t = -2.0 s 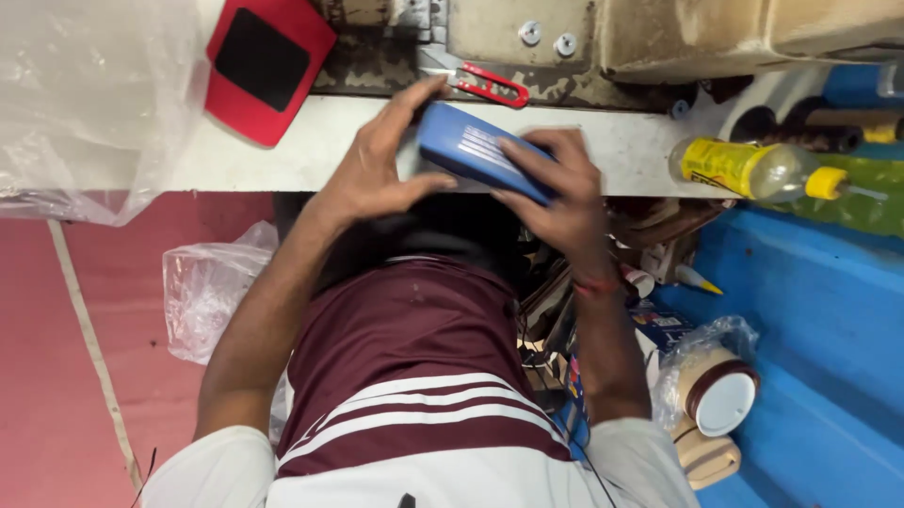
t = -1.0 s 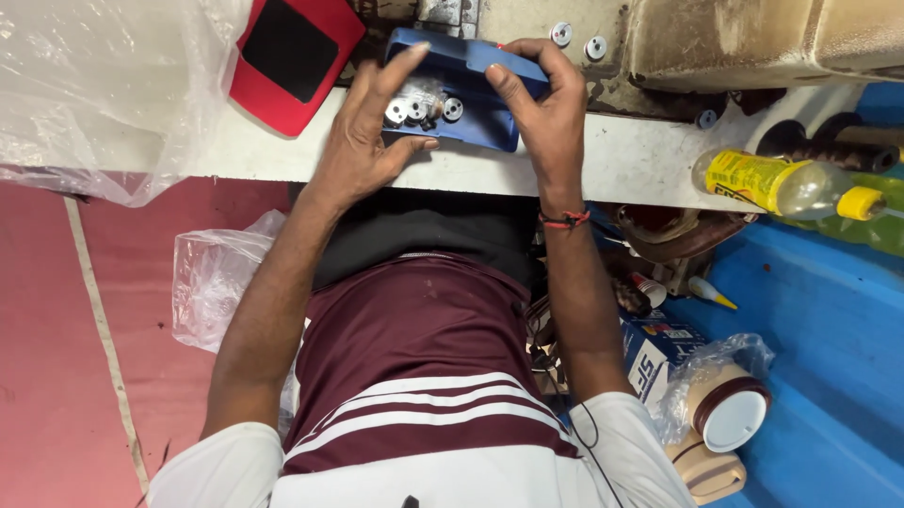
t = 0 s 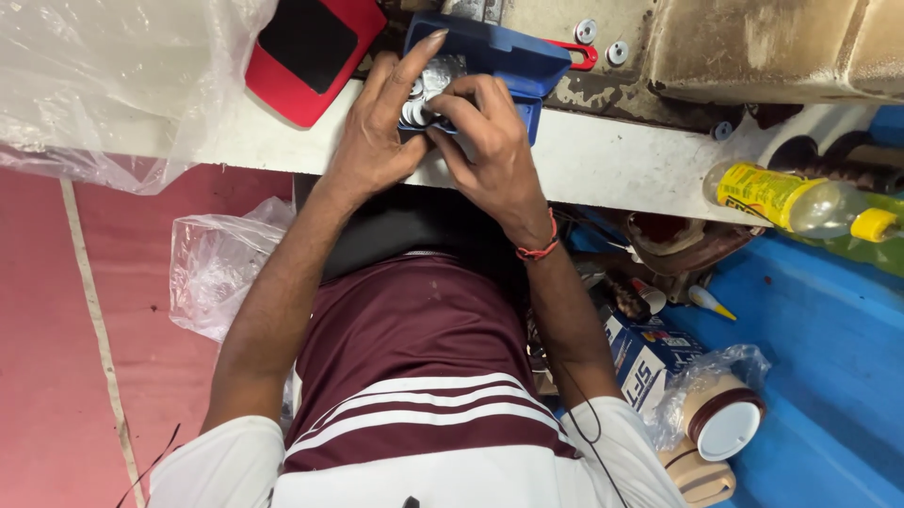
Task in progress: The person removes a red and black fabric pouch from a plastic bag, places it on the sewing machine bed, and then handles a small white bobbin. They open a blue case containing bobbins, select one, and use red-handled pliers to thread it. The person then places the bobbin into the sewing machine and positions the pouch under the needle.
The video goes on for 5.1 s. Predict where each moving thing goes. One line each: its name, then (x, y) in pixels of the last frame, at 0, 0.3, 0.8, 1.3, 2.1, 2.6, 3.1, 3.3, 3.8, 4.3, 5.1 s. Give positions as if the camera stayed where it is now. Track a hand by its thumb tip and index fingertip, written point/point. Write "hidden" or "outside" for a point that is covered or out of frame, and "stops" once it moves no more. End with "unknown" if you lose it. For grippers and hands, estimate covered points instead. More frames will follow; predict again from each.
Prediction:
metal bobbin: hidden hidden (448, 104) (495, 112) (555, 111) (591, 110) stops
small clear plastic packet: (444, 73) (453, 59) (499, 72) stops
left hand: (422, 132)/(433, 38) (439, 141)/(430, 37) (455, 146)/(431, 31) stops
right hand: (435, 129)/(432, 100) (448, 118)/(437, 87) (460, 110)/(455, 91) (501, 116)/(494, 105) (578, 119)/(585, 92) (455, 119)/(452, 96) (504, 109)/(499, 95) (520, 112)/(513, 96) (439, 116)/(447, 90) (457, 114)/(459, 98) (453, 111)/(450, 90)

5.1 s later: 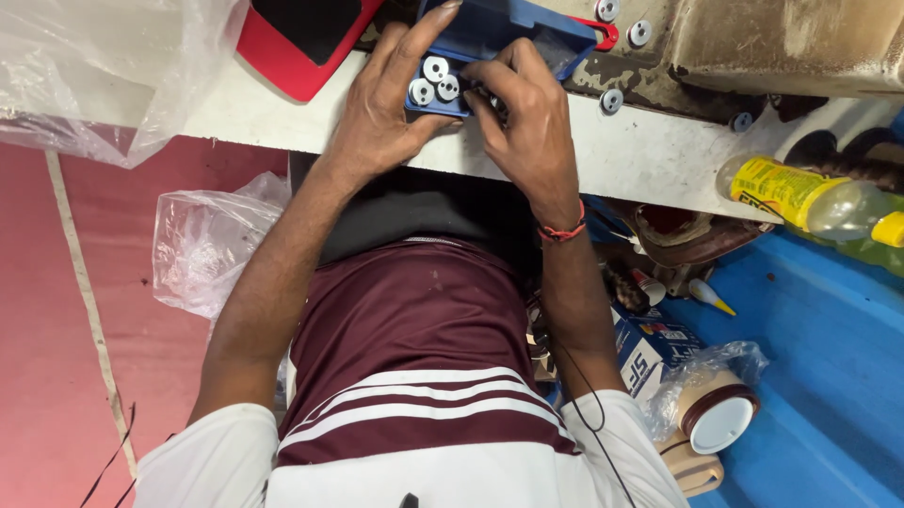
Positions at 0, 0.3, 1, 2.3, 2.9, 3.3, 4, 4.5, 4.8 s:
left hand: (461, 131)/(446, 14) (458, 130)/(448, 12) (462, 128)/(450, 16) (467, 130)/(450, 25) (465, 132)/(450, 25) (466, 130)/(453, 21) (446, 120)/(446, 23) (458, 125)/(446, 21) (455, 121)/(445, 21)
right hand: (470, 95)/(469, 72) (463, 97)/(469, 70) (499, 136)/(481, 85) (548, 123)/(542, 99) (532, 124)/(535, 106) (525, 114)/(522, 96) (452, 99)/(462, 80) (459, 105)/(468, 86) (466, 109)/(474, 96)

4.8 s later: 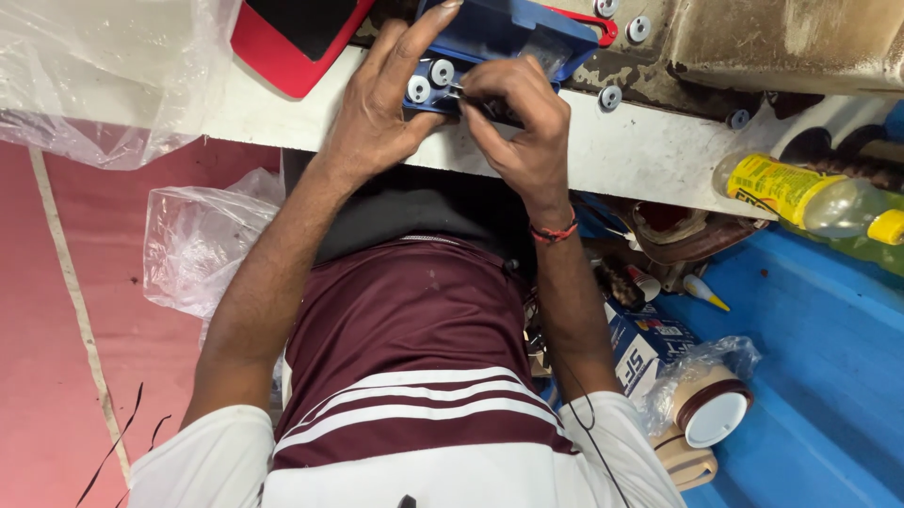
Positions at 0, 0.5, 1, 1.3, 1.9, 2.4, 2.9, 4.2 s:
metal bobbin: (455, 90) (518, 112) hidden hidden hidden hidden hidden hidden
metal bobbin: hidden hidden hidden hidden hidden hidden (654, 27) (648, 0)
left hand: (453, 118)/(443, 15) (461, 129)/(445, 20) (460, 122)/(448, 15) (458, 128)/(445, 12) (458, 128)/(445, 18) (455, 130)/(448, 12) (459, 128)/(445, 18) (420, 118)/(449, 11)
right hand: (464, 106)/(473, 93) (523, 121)/(561, 97) outside (587, 76)/(582, 66) (520, 121)/(510, 91) (522, 122)/(523, 105) (657, 38)/(676, 22) (448, 109)/(460, 92)

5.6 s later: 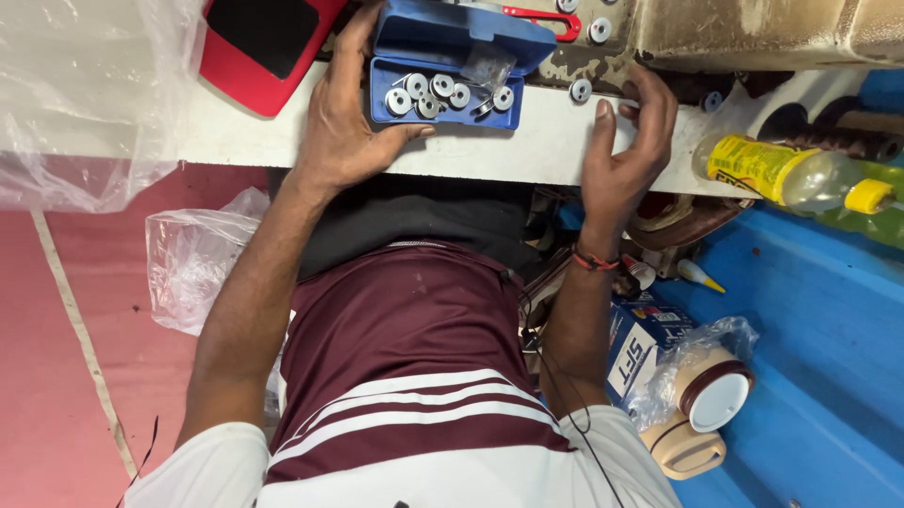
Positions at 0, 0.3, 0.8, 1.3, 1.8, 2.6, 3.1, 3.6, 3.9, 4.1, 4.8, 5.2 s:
blue plastic case: (455, 68) (439, 84) (434, 81) (429, 79) (433, 79) (462, 137) (738, 270) (671, 219) hidden hidden hidden hidden
metal bobbin: (568, 3) (568, 3) outside (549, 54) hidden hidden hidden hidden hidden hidden hidden hidden
metal bobbin: (600, 30) (600, 30) outside (554, 42) hidden hidden hidden hidden hidden hidden hidden hidden
left hand: (431, 129)/(371, 11) (420, 143)/(357, 32) (417, 147)/(349, 26) (412, 142)/(341, 26) (416, 144)/(347, 30) (435, 182)/(405, 101) (477, 156)/(478, 113) (472, 156)/(482, 121) stops
right hand: (606, 105)/(633, 70) (606, 54)/(622, 20) (578, 6)/outside (553, 58)/(555, 31) (462, 100)/(461, 77) (491, 175)/(518, 127) (727, 306)/(774, 289) (651, 235)/(670, 206) (641, 191)/(656, 166) (640, 179)/(653, 154) (643, 192)/(650, 172) (868, 296)/(891, 300)

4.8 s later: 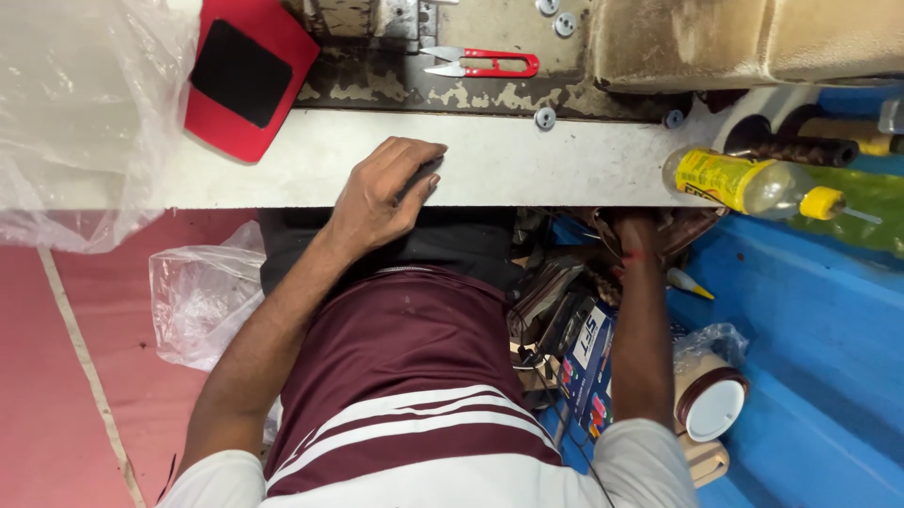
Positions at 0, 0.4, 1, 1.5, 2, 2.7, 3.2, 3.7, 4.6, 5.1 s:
green plastic bottle: (855, 214) (855, 214) (840, 233) (705, 281) (670, 238) (649, 239) stops
metal bobbin: (545, 119) (545, 119) (545, 119) (545, 119) (545, 119) (545, 119) (545, 119) (545, 119) (564, 108) hidden
right hand: (620, 206)/(624, 186) (829, 299)/(853, 301) (894, 251)/outside (737, 301)/(772, 326) (641, 230)/(696, 242) (528, 128)/(562, 97) (558, 42)/(569, 4) (582, 68)/(585, 43) (559, 118)/(570, 102) (550, 22)/outside

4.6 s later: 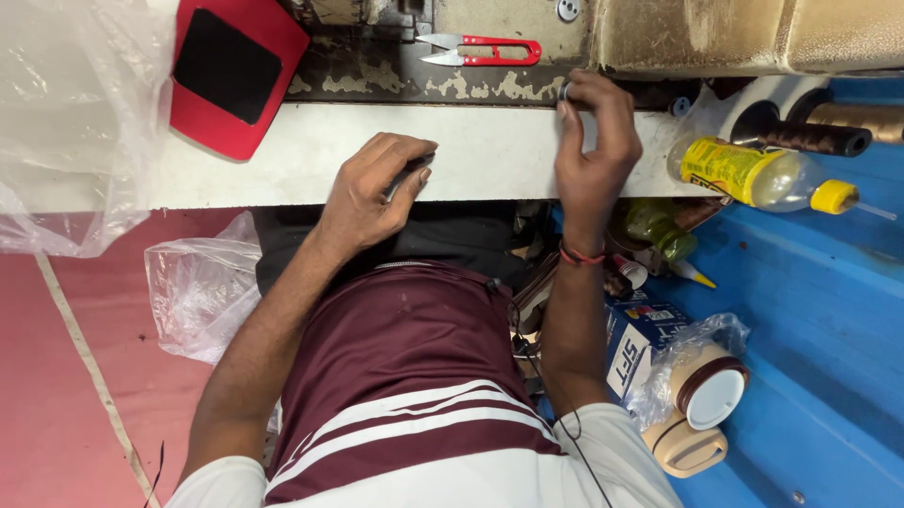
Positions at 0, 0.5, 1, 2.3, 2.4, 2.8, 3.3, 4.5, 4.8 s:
metal bobbin: hidden outside (478, 127) (423, 191) (425, 190) (419, 185) (423, 193) (435, 189) (425, 183)
left hand: (424, 171)/(430, 149) (423, 168)/(426, 146) (444, 176)/(445, 133) (422, 200)/(412, 178) (423, 200)/(413, 178) (422, 198)/(414, 173) (424, 198)/(410, 184) (435, 200)/(428, 180) (426, 193)/(416, 173)
right hand: (563, 104)/(575, 87) (554, 0)/outside (500, 126)/(507, 109) (445, 191)/(441, 183) (447, 185)/(450, 179) (446, 184)/(443, 171) (443, 188)/(455, 181) (451, 183)/(460, 174) (460, 182)/(468, 178)

